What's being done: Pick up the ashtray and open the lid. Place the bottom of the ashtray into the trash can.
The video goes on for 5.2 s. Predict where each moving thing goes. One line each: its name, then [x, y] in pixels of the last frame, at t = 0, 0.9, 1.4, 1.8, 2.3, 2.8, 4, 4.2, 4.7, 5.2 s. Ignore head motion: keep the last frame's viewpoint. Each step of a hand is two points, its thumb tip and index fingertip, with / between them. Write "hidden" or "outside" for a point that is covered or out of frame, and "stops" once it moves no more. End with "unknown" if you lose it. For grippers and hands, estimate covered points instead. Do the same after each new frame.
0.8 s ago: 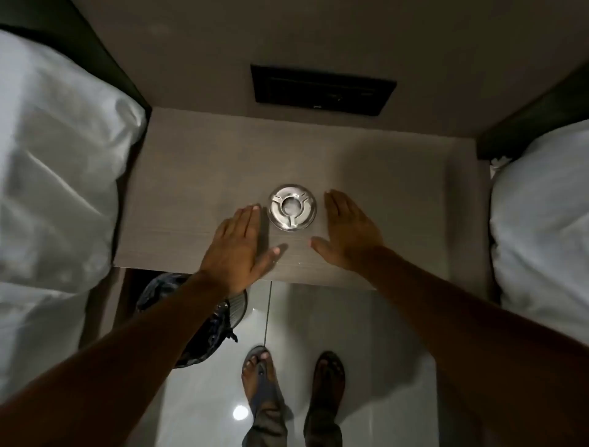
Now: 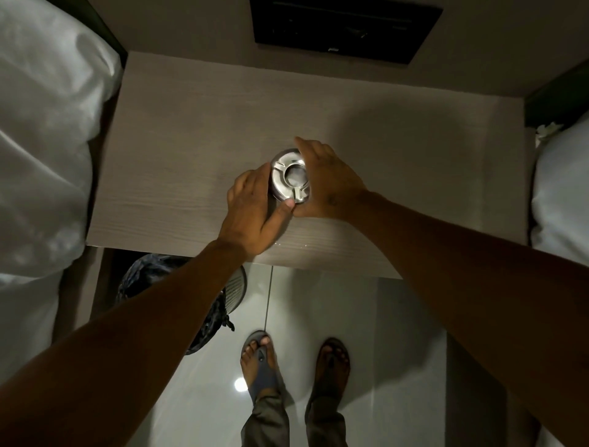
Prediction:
steel ashtray lid with center hole: [294, 175] [278, 192] [259, 177] [281, 174] [276, 182] [277, 184] [277, 184] [277, 184] [277, 184] [269, 184]
round steel ashtray bowl: [294, 178] [279, 195] [263, 212] [244, 236] [232, 237] [151, 298] [165, 294] [166, 298] [165, 296] [166, 274]
left hand: [288, 196]/[275, 167] [266, 168]/[305, 176] [254, 183]/[292, 198] [229, 209]/[280, 215] [217, 212]/[268, 220] [121, 284]/[176, 271] [194, 282]/[146, 296] [192, 285]/[159, 297] [137, 285]/[183, 277] [136, 259]/[191, 254]
right hand: [289, 213]/[300, 141] [286, 227]/[270, 162] [266, 219]/[257, 140] [272, 208]/[289, 145] [267, 215]/[286, 153] [277, 254]/[312, 166] [277, 255]/[311, 166] [277, 254]/[312, 166] [277, 254]/[314, 164] [259, 217]/[259, 157]

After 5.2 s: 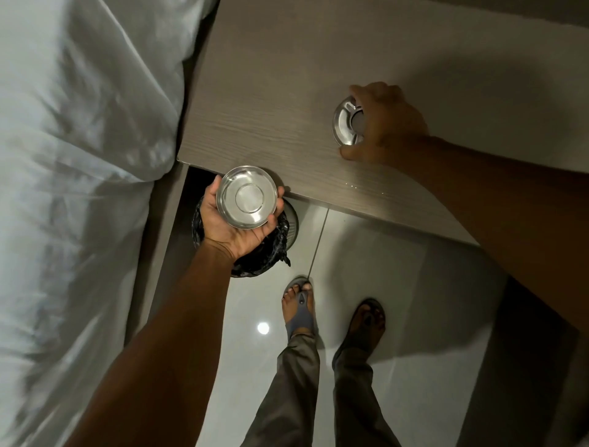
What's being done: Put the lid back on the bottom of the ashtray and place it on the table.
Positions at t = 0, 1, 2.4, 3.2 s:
steel ashtray lid with center hole: [359, 121] [385, 120] [392, 119] [405, 124]
round steel ashtray bowl: [248, 196] [377, 127] [390, 122] [404, 126]
left hand: [223, 177]/[271, 182] [388, 92]/[417, 108] [387, 102]/[400, 109] [380, 100]/[387, 108]
right hand: [343, 155]/[353, 91] [388, 161]/[369, 88] [379, 154]/[390, 89] [378, 163]/[419, 81]

